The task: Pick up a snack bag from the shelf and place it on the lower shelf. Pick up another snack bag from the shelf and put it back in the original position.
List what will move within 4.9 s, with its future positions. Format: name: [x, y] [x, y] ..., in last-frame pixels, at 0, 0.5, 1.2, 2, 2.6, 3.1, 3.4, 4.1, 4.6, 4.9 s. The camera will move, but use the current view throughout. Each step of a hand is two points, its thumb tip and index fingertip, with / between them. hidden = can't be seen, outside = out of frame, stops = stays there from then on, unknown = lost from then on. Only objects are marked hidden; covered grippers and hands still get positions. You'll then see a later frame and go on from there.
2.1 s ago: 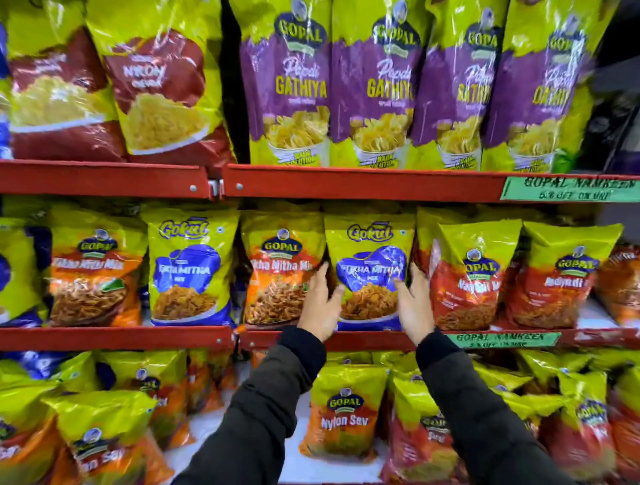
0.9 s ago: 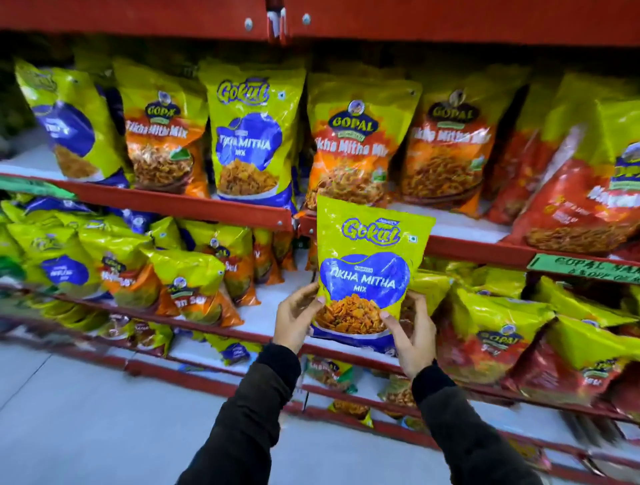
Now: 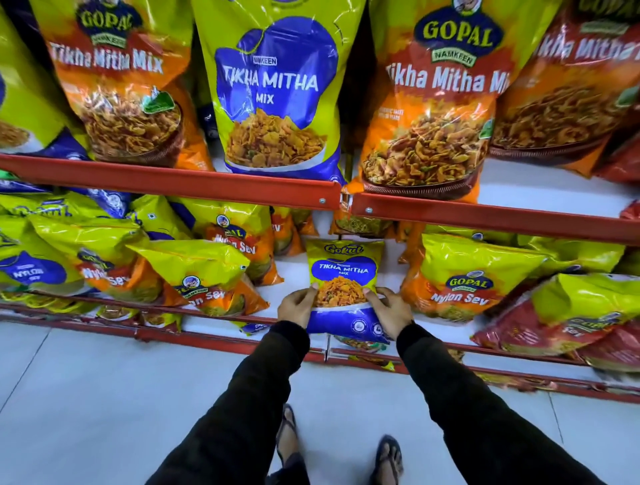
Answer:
yellow and orange Gopal Tikha Mitha Mix bag: [120, 70] [120, 70] [120, 70] [75, 55] [322, 202] [477, 275] [502, 268] [602, 110] [584, 99] [584, 99]
left hand: [316, 285]/[317, 294] [307, 245]/[310, 227] [116, 30]/outside outside [174, 151]/[119, 163] [407, 243]/[427, 206] [457, 237]/[466, 192] [623, 22]/[632, 5] [565, 118]/[584, 92] [370, 245]/[384, 234]
right hand: [365, 290]/[371, 290] [373, 239]/[370, 216] [159, 27]/[170, 5] [134, 11]/[139, 44] [457, 154]/[433, 174] outside outside outside outside [454, 263]/[438, 251]

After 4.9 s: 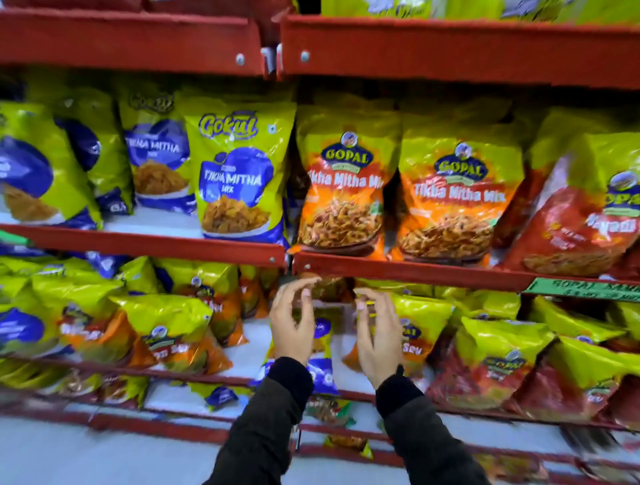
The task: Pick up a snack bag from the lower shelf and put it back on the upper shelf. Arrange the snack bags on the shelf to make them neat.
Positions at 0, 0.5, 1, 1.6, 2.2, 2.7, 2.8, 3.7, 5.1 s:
yellow and blue Gokul Tikha Mitha Mix bag: [320, 345] [304, 347] [283, 366] [158, 213] [148, 173] [141, 172] [143, 172] [153, 172] [139, 172]
left hand: [303, 290]/[314, 282] [276, 326]/[278, 345] [252, 367]/[255, 360] [109, 228]/[106, 218] [103, 173]/[109, 165] [77, 113]/[80, 128] [82, 113]/[76, 125] [128, 142]/[122, 113] [413, 160]/[420, 166]
right hand: [364, 301]/[354, 293] [321, 334]/[322, 351] [308, 370]/[308, 369] [172, 226]/[185, 211] [154, 175]/[170, 162] [167, 116]/[170, 122] [168, 114]/[171, 121] [143, 131]/[162, 101] [500, 187]/[497, 168]

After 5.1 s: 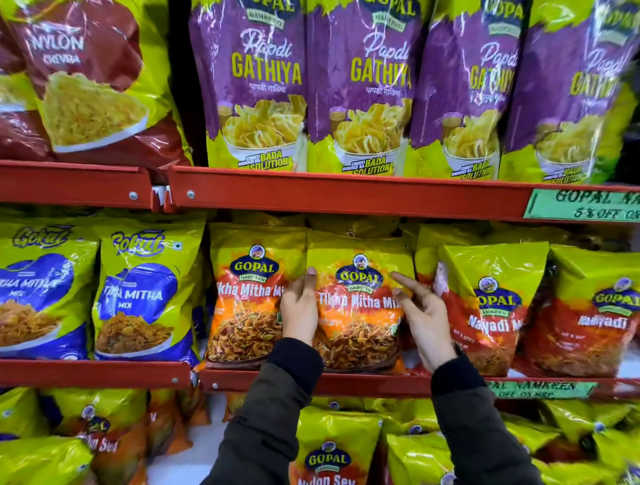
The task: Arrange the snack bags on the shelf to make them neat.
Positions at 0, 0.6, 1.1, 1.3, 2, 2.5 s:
left hand: [314, 270]/[322, 275] [313, 268]/[307, 263] [352, 303]/[345, 268] [343, 300]/[332, 262] [216, 261]/[221, 268] [213, 294]/[198, 272]
right hand: [393, 292]/[387, 276] [397, 292]/[403, 275] [372, 306]/[381, 273] [370, 303]/[381, 271] [303, 270]/[300, 279] [290, 268]/[293, 259]

